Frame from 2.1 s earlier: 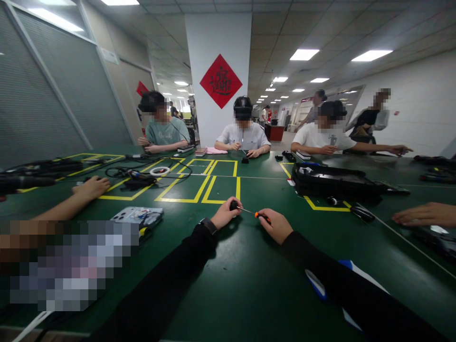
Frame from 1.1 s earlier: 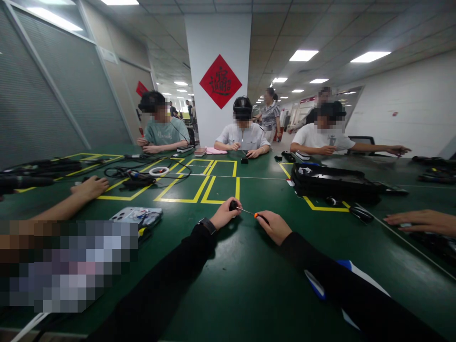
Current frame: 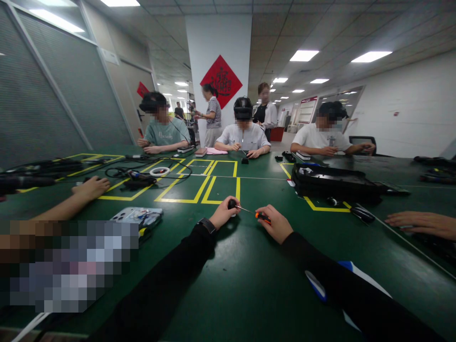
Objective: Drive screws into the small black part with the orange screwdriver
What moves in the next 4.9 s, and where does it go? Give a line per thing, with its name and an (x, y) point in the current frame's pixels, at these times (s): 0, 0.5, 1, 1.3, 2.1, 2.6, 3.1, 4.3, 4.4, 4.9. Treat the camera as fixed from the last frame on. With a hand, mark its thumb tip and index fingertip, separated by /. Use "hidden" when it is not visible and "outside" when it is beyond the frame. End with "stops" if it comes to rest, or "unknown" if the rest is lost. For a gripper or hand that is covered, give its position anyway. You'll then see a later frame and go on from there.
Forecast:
small black plug with white ring: (232, 204) (232, 205) (226, 202) (235, 208) (239, 212) (238, 212) (239, 213) (360, 219) (358, 217) (357, 216)
left hand: (238, 211)/(240, 204) (240, 207)/(239, 203) (237, 204)/(234, 201) (247, 212)/(245, 203) (249, 214)/(251, 209) (248, 210)/(250, 214) (242, 200)/(246, 203) (236, 200)/(236, 196) (236, 201)/(236, 197) (249, 202)/(252, 202)
right hand: (262, 221)/(257, 213) (263, 221)/(258, 214) (259, 226)/(260, 223) (254, 219)/(251, 209) (248, 216)/(249, 217) (252, 212)/(246, 211) (245, 221)/(249, 211) (357, 220)/(361, 216) (355, 218)/(359, 214) (321, 207)/(319, 204)

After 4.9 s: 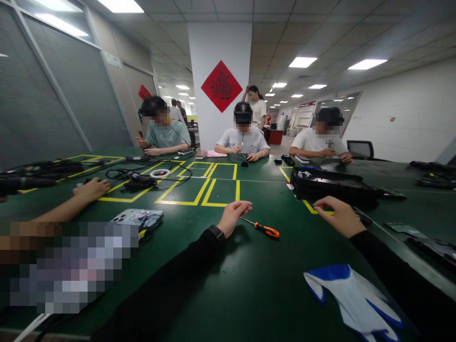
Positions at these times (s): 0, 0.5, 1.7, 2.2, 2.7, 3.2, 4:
small black plug with white ring: (352, 218) (349, 216) (344, 212) (344, 213) (345, 213) (348, 216) (349, 216)
left hand: (248, 204)/(251, 205) (253, 210)/(254, 204) (252, 221)/(251, 212) (252, 221)/(251, 212) unknown
right hand: (317, 210)/(316, 207) (253, 212)/(251, 212) (347, 211)/(345, 210) (347, 211)/(345, 209) (346, 212)/(344, 210) (346, 218)/(345, 211) (344, 216)/(350, 208)

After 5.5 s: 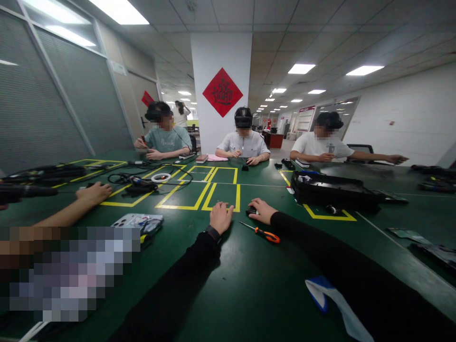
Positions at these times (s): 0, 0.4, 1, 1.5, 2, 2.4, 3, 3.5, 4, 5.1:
orange-handled screwdriver: (261, 232) (261, 231) (260, 229) (227, 203) (254, 208) (262, 218) (262, 218) (261, 217) (260, 224) (261, 225)
small black plug with white ring: (251, 211) (216, 208) stops
small black plug: (254, 208) (242, 207) (223, 206) (222, 205) (247, 208) (254, 223) (252, 221) (252, 218) (238, 218) (237, 211)
left hand: (232, 207)/(229, 204) (214, 200)/(217, 199) (229, 210)/(217, 199) (226, 213)/(219, 201) (229, 212)/(221, 201) (227, 213)/(219, 197) (228, 208)/(218, 192) (253, 212)/(256, 216) (239, 208)/(244, 208) (242, 213)/(242, 210)
right hand: (251, 216)/(249, 206) (214, 217)/(215, 202) (258, 232)/(261, 229) (222, 205)/(227, 204) (246, 211)/(251, 213) (255, 222)/(258, 224) (255, 223)/(258, 220) (255, 220)/(256, 220) (260, 226)/(258, 228) (261, 228)/(260, 224)

